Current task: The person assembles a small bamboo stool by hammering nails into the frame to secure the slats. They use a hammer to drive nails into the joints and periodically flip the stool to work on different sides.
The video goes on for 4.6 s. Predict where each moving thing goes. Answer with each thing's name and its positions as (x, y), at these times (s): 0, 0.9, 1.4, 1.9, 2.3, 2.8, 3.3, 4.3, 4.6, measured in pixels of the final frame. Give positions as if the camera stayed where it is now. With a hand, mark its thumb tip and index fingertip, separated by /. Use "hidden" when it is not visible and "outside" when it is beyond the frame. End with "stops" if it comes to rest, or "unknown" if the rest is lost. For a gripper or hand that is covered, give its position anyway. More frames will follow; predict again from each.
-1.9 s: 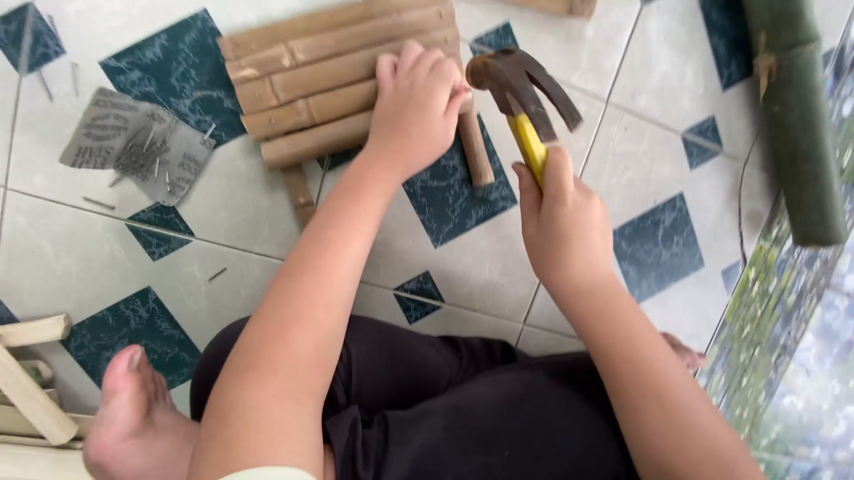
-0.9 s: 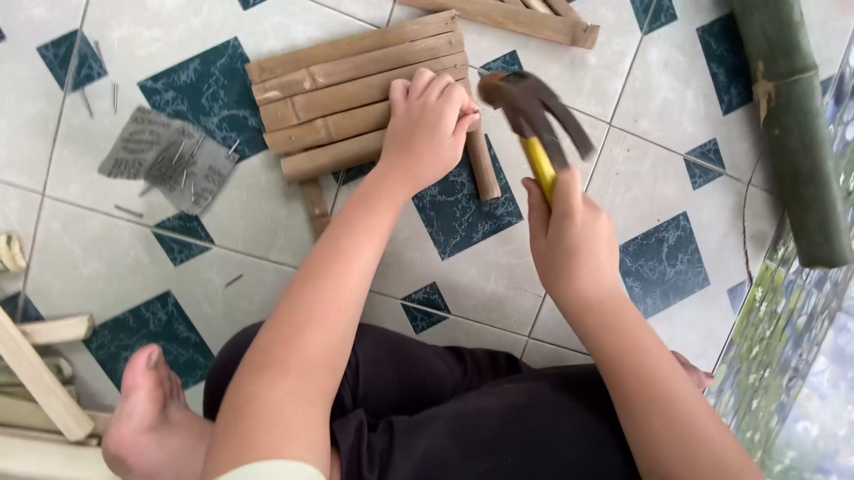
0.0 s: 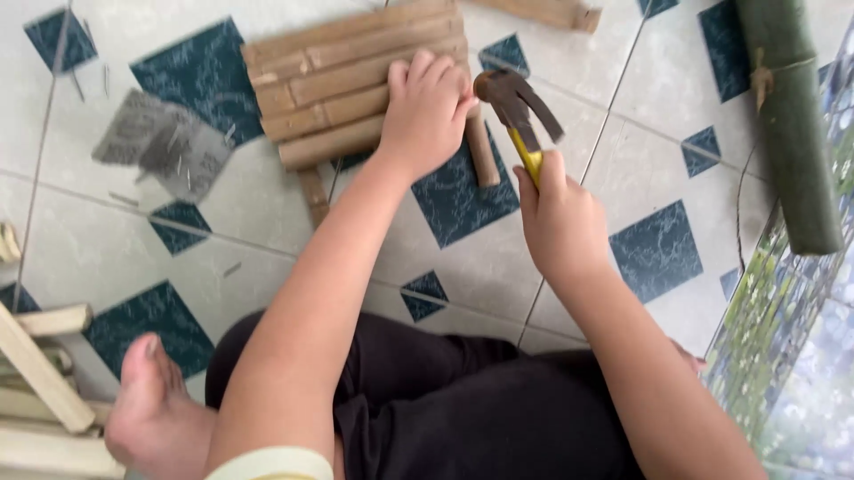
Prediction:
claw hammer with yellow and black handle: (528, 152) (529, 156) (524, 162) (547, 160) (532, 159) (532, 165) (525, 158) (548, 150) (533, 152)
left hand: (472, 100)/(465, 98) (469, 97)/(459, 107) (466, 105)/(460, 103) (435, 107)/(456, 94) (430, 89)/(444, 28) (436, 81)/(437, 25) stops
right hand: (521, 174)/(543, 175) (521, 180)/(547, 176) (518, 181)/(543, 177) (535, 182)/(562, 166) (525, 180)/(548, 181) (526, 185)/(551, 189) (517, 178)/(540, 179) (531, 175)/(559, 163) (524, 169)/(551, 170)

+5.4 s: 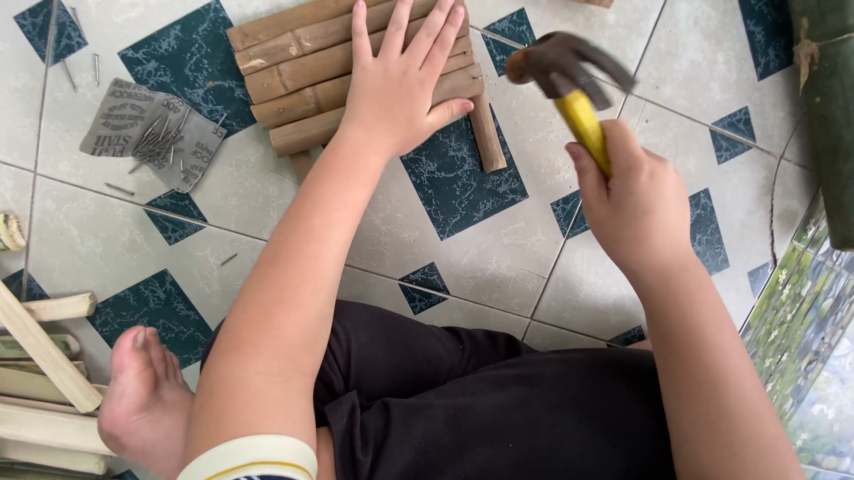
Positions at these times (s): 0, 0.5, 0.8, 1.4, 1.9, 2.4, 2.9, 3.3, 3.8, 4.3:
claw hammer with yellow and black handle: (584, 127) (567, 141) (573, 151) (565, 151) (549, 136) (584, 144) (563, 146) (544, 137) (557, 145) (554, 147)
left hand: (478, 99)/(460, 8) (449, 64)/(466, 9) (445, 67)/(462, 12) stops
right hand: (577, 147)/(594, 144) (562, 159)/(578, 138) (560, 165)/(576, 141) (556, 158)/(571, 137) (536, 153)/(556, 130) (569, 163)/(584, 162) (549, 166)/(574, 182) (536, 150)/(561, 147) (551, 159)/(567, 152) (546, 160)/(566, 145)

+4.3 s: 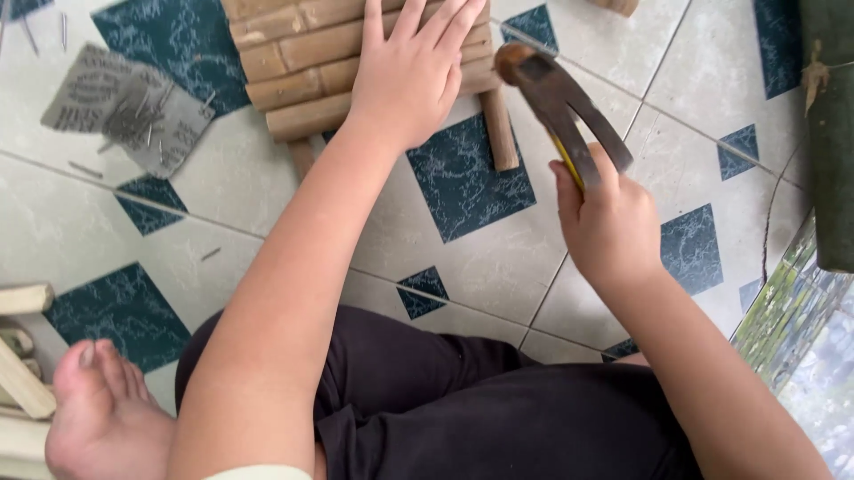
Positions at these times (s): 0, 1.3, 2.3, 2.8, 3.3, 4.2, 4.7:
claw hammer with yellow and black handle: (570, 155) (562, 143) (554, 139) (549, 138) (550, 143) (551, 137) outside
slatted bamboo stool panel: (366, 56) (364, 53) (367, 64) (363, 61) (367, 61) (351, 35) (353, 15)
left hand: (454, 51)/outside (454, 44)/outside (451, 51)/(469, 1) (447, 50)/outside (455, 51)/outside (446, 33)/outside (462, 99)/outside
right hand: (560, 167)/(583, 153) (553, 161)/(581, 136) (547, 157)/(571, 154) (538, 154)/(563, 150) (535, 155)/(560, 151) (539, 151)/(568, 155) outside

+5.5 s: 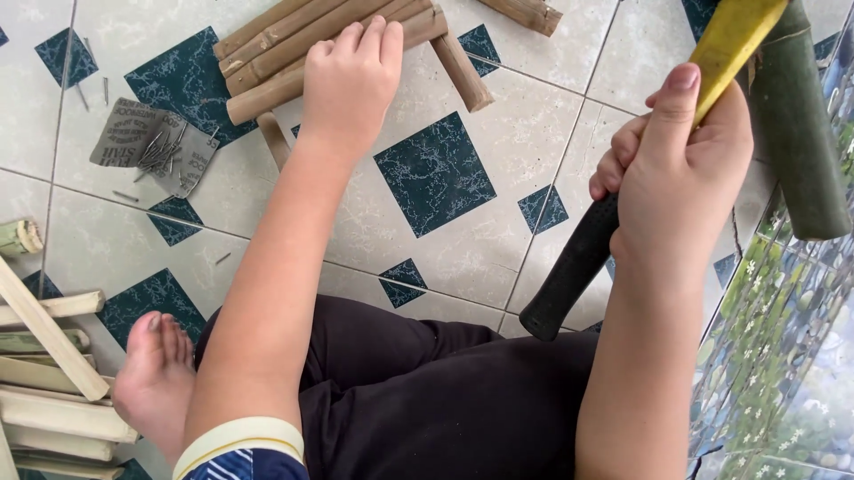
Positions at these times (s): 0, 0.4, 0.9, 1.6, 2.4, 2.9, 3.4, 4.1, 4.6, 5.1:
claw hammer with yellow and black handle: (694, 107) (675, 107) (671, 95) (673, 100) (651, 97) (579, 62) (538, 119) (516, 140) stops
slatted bamboo stool panel: (334, 51) (338, 73) (341, 61) (365, 104) (363, 134) (412, 179) (461, 321) (368, 333) (364, 287) (351, 288)
left hand: (372, 51)/(386, 26) (383, 93)/(395, 79) (413, 47)/(386, 60) (383, 57)/(361, 23) (371, 119)/(376, 75) (428, 168)/(432, 106) (445, 301)/(472, 313) (310, 327)/(333, 326) (273, 299)/(321, 269) (262, 293)/(308, 275)
right hand: (694, 69)/(663, 100) (667, 64)/(641, 96) (663, 62)/(639, 92) (666, 60)/(639, 93) (638, 63)/(625, 90) (572, 73)/(588, 76) (538, 142)/(542, 106) (418, 362)/(402, 350) (395, 326)/(370, 306) (377, 339)/(359, 317)

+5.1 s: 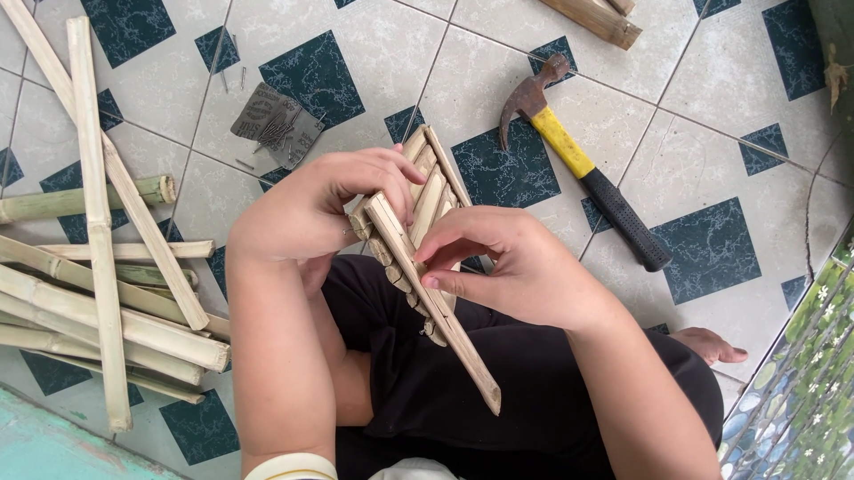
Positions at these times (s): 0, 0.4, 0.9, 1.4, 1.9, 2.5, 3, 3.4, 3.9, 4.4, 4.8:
claw hammer with yellow and black handle: (571, 152) (571, 152) (571, 152) (571, 152) (571, 152) (571, 152) (571, 152) (547, 142) (566, 123) (509, 119) (440, 148)
slatted bamboo stool panel: (416, 247) (414, 243) (421, 235) (440, 196) (444, 188) (411, 175) (418, 150) (429, 150) (427, 149) (481, 173) (482, 172)
left hand: (350, 246)/(388, 230) (371, 248)/(392, 225) (401, 227)/(406, 206) (410, 196)/(414, 142) (414, 184)/(415, 125) (389, 128)/(381, 115) (366, 98)/(359, 110) (367, 109)/(353, 113) (378, 113)/(368, 123) (434, 140)/(423, 156) (434, 139)/(432, 152)
right hand: (430, 287)/(420, 265) (427, 282)/(420, 262) (444, 258)/(432, 245) (516, 251)/(488, 189) (524, 211)/(499, 161) (512, 144)/(516, 99) (526, 149)/(541, 100) (551, 157)/(576, 129) (576, 138)/(592, 129) (520, 111)/(540, 139) (459, 144)/(486, 161)

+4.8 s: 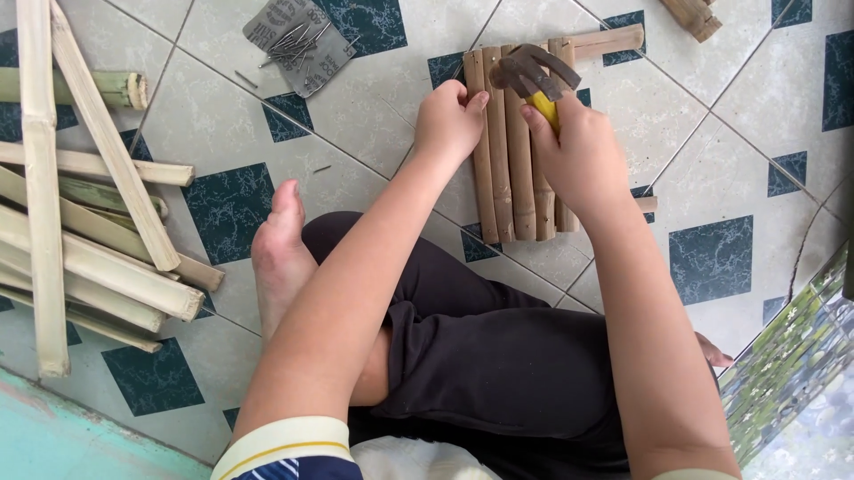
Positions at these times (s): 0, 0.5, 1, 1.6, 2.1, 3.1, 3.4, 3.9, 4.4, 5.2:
claw hammer with yellow and black handle: (547, 112) (559, 114) (490, 65) (416, 1) (418, 25) (433, 31) (440, 36) (433, 39) (417, 39) (426, 42)
slatted bamboo stool panel: (523, 144) (519, 139) (516, 138) (508, 134) (517, 139) stops
right hand: (529, 109)/(550, 135) (535, 108)/(556, 130) (500, 73)/(527, 89) (475, 37)/(508, 56) (482, 54)/(509, 69) (496, 57)/(517, 74) (492, 64)/(519, 79) (495, 64)/(520, 67) (488, 57)/(505, 47) (490, 63)/(511, 44)

